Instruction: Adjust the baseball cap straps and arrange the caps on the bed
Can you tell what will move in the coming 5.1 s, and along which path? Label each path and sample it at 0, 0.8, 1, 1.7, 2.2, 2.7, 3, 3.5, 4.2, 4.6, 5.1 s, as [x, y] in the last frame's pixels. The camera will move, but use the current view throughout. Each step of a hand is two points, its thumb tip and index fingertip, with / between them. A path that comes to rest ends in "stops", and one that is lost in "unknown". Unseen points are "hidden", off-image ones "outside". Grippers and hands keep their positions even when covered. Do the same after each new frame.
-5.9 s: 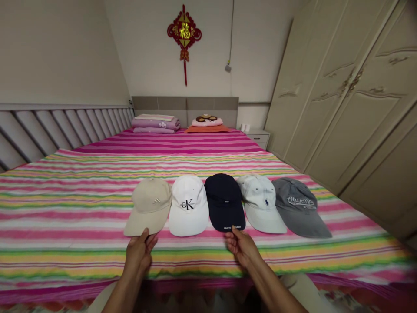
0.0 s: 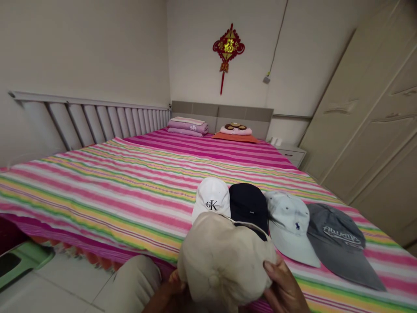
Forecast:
beige baseball cap: [225, 263] [227, 295] [227, 300] [225, 308] [209, 298] [171, 207] [159, 178] [160, 203] stops
white CK baseball cap: [212, 198] [212, 198] [212, 198] [212, 198] [212, 198] [212, 198] [212, 198] [211, 205] [209, 271] [229, 298] [243, 312]
left hand: [187, 283]/[192, 270] [226, 265]/[225, 260] [230, 268]/[230, 266] [213, 257]/[210, 259] [195, 264]/[199, 266] unknown
right hand: [266, 261]/[253, 244] [266, 277]/[256, 282] [248, 272]/[250, 282] [261, 250]/[268, 265] [225, 279]/[233, 278] [238, 226]/[234, 228] [223, 228]/[225, 233] [221, 226]/[225, 229] [251, 293]/[230, 265] [247, 258]/[248, 265] [254, 261]/[258, 275]

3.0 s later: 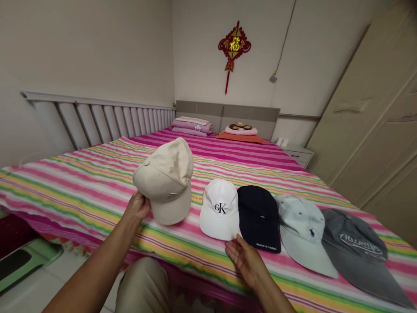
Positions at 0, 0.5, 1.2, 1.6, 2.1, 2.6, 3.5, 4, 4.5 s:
beige baseball cap: [167, 179] [167, 204] [169, 206] [169, 206] [169, 206] [169, 206] hidden hidden hidden
white CK baseball cap: [220, 209] [220, 208] [229, 289] outside outside [262, 308] [164, 200] [167, 204] [167, 204]
dark navy baseball cap: [259, 217] [259, 217] [259, 217] [259, 217] [259, 217] [259, 217] [259, 217] [258, 212] [243, 265]
left hand: [151, 187]/[153, 183] [154, 198]/[151, 200] [205, 243]/[211, 227] [220, 269]/[228, 260] [237, 270]/[236, 271] [215, 292]/[228, 275] [157, 192]/[154, 187] [189, 218]/[189, 213] [215, 219]/[215, 217]
right hand: [234, 233]/[235, 237] [231, 230]/[235, 233] [272, 308]/[245, 274] [265, 268]/[265, 276] [272, 272]/[277, 287] [277, 248]/[278, 249] [275, 257]/[281, 256] [267, 235]/[272, 241] outside/[264, 303]

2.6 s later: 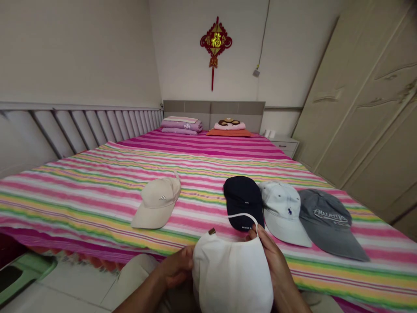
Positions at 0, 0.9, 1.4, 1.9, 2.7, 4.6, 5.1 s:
white CK baseball cap: [233, 272] [153, 198] [153, 200] [153, 200] [153, 200] hidden hidden
dark navy baseball cap: [244, 202] [244, 202] [241, 199] [222, 243] [231, 291] hidden [154, 200]
pale blue polo baseball cap: [284, 212] [284, 212] [284, 212] [284, 212] [284, 212] [284, 212] [268, 207]
left hand: [199, 270]/[212, 255] [145, 191]/[143, 187] [177, 212]/[177, 207] [200, 209]/[199, 207] [223, 249]/[223, 244] unknown
right hand: [254, 226]/[256, 228] [257, 236]/[263, 236] [250, 218]/[255, 223] [259, 290]/[244, 274] [242, 246]/[245, 258] [292, 242]/[296, 242] [277, 228]/[278, 232]

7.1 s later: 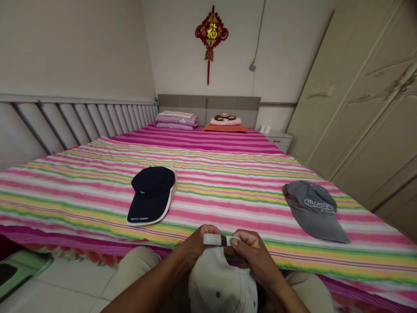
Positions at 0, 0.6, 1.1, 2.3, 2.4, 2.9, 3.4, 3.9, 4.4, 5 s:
pale blue polo baseball cap: [223, 280] [220, 275] [226, 266] [151, 184] [146, 178] [151, 193] stops
gray Always baseball cap: [314, 210] [314, 210] [314, 210] [314, 210] [314, 210] [314, 210] [271, 220] [231, 230] [215, 268] [224, 274]
left hand: [225, 242]/[222, 242] [212, 233]/[211, 242] [206, 255]/[208, 255] [132, 191]/[136, 185] [131, 189]/[134, 183] [134, 200]/[137, 200] [135, 223]/[136, 222] [201, 208]/[215, 212] [208, 258]/[219, 234] [211, 243]/[223, 235]
right hand: [231, 237]/[236, 251] [241, 223]/[243, 234] [234, 238]/[241, 234] unknown

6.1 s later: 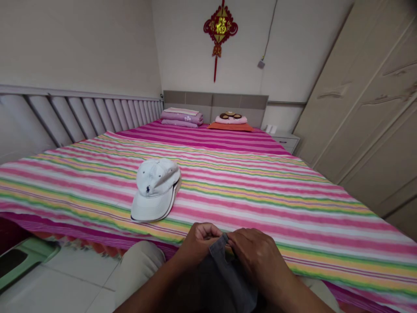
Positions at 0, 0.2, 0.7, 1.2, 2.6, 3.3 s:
left hand: [228, 242]/[222, 240] [229, 245]/[225, 243] [227, 244]/[222, 243] [225, 241]/[219, 242] [223, 244]/[222, 247] [212, 228]/[211, 229]
right hand: [232, 241]/[230, 248] [235, 238]/[231, 246] [232, 247]/[222, 239] [235, 243]/[225, 233] [242, 230]/[233, 251] [234, 265]/[229, 260]

